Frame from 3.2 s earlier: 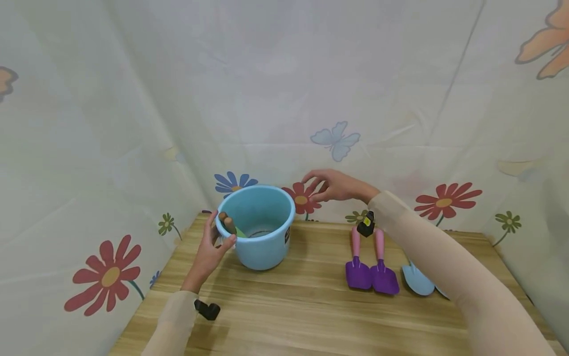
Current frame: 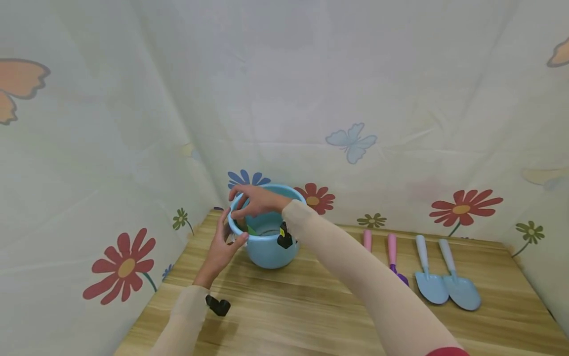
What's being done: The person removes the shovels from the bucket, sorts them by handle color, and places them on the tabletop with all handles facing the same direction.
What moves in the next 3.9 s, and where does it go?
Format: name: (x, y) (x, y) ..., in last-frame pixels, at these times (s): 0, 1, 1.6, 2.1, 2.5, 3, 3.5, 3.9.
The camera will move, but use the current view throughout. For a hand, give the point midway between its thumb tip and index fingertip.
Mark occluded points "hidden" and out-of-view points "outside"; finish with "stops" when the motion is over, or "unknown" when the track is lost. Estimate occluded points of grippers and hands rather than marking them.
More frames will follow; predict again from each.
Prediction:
right hand: (227, 209) (229, 215) (229, 215) (230, 213) (230, 213) (234, 211) (240, 210) (244, 200)

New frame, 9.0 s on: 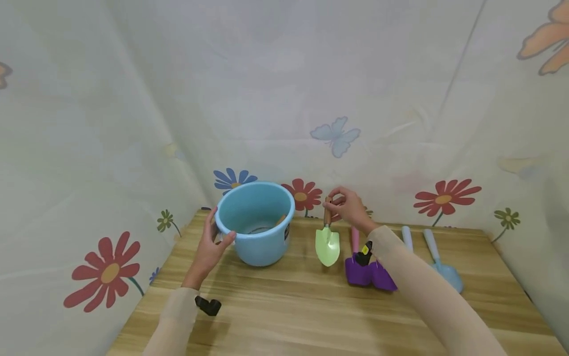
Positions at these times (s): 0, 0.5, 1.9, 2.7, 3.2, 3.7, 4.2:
green shovel with wooden handle: (327, 232) (329, 240) (330, 248) stops
right hand: (319, 201) (321, 209) (322, 221) (320, 224) (324, 224) stops

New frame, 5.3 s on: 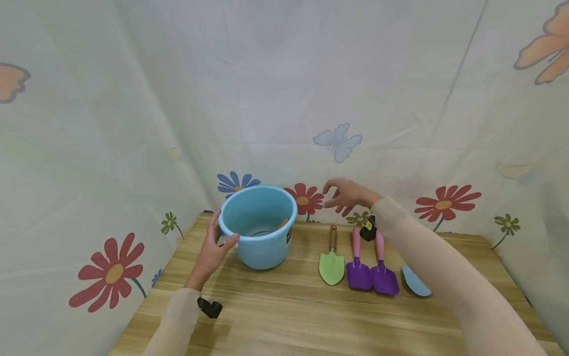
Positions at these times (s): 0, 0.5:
right hand: (318, 199) (309, 190)

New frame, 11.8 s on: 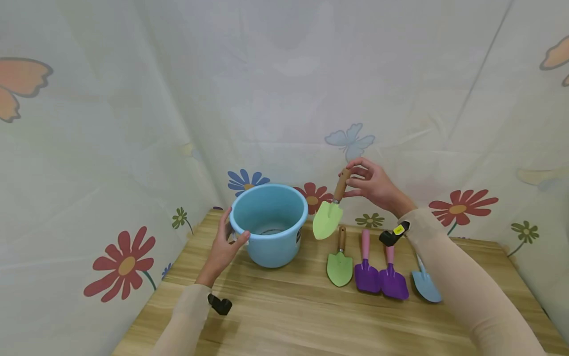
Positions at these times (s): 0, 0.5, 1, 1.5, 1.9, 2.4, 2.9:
green shovel with wooden handle: (333, 207) (330, 225) (323, 240) (321, 246) (321, 248) (320, 249) (318, 251)
right hand: (339, 175) (334, 194) (326, 210) (323, 217) (323, 218) stops

